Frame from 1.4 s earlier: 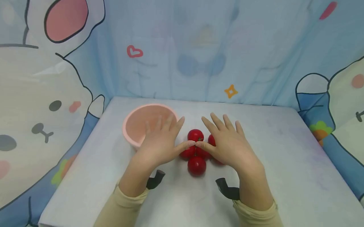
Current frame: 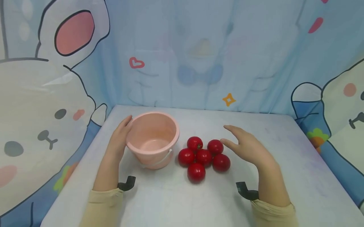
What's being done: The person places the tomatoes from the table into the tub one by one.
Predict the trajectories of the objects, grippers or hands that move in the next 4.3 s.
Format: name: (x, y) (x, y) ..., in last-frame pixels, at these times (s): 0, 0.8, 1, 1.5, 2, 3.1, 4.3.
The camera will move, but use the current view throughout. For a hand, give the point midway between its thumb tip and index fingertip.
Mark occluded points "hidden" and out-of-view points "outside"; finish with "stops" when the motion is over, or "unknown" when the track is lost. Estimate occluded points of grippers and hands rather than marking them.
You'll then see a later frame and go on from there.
red tomato: (215, 147) (215, 147) (215, 147) (215, 148) (218, 139) (214, 120) (178, 117)
right hand: (231, 133) (227, 143) (226, 144) (226, 144) (229, 136) (226, 117) (191, 113)

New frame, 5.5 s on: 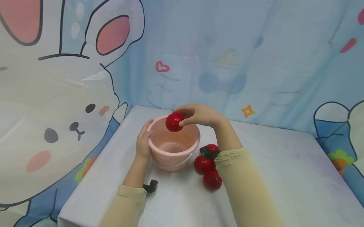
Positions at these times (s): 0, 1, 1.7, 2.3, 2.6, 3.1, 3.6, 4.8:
red tomato: (175, 122) (168, 132) (174, 146) (181, 150) stops
right hand: (187, 118) (178, 129) (182, 141) (182, 138) (181, 138) (183, 128) (196, 126) (242, 135)

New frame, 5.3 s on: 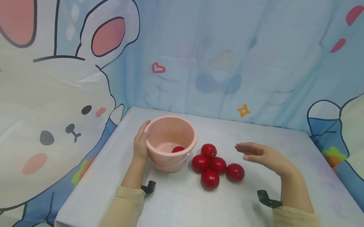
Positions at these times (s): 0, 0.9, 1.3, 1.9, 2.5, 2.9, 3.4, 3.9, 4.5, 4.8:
red tomato: (235, 172) (236, 172) (235, 172) (241, 164) (245, 148) (243, 142) (242, 134) (235, 128) (215, 124) (206, 123)
right hand: (247, 151) (244, 167) (243, 168) (250, 161) (254, 146) (253, 139) (252, 132) (246, 126) (227, 121) (218, 120)

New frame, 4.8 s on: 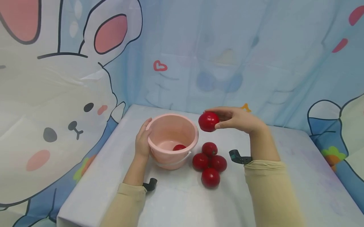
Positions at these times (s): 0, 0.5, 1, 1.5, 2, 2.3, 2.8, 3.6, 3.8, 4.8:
red tomato: (209, 122) (192, 121) (182, 121) (172, 123) (169, 128) (170, 130) (173, 134) (173, 141) (164, 147) (164, 147)
right hand: (219, 119) (204, 118) (194, 118) (183, 121) (180, 125) (181, 128) (183, 132) (184, 135) (184, 133) (183, 129)

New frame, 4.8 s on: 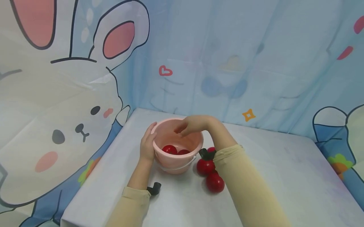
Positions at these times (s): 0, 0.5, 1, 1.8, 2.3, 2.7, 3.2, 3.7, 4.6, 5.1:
red tomato: (212, 151) (212, 151) (212, 151) (212, 151) (212, 151) (212, 151) (216, 154) (216, 154) (220, 145) (221, 138)
right hand: (187, 133) (193, 131) (206, 130) (225, 136) (227, 143) (225, 148) (223, 151) (223, 152) (226, 143) (229, 135)

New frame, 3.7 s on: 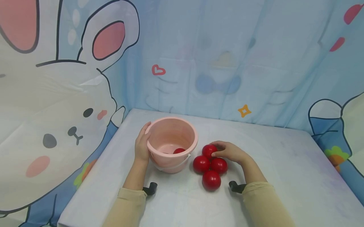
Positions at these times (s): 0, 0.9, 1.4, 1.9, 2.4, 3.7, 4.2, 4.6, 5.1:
red tomato: (210, 151) (213, 143) (214, 135) (214, 127) (213, 120) (185, 119) (173, 122) (169, 123) (168, 128)
right hand: (219, 149) (222, 140) (224, 132) (225, 124) (225, 117) (197, 117) (186, 119) (182, 121) (181, 125)

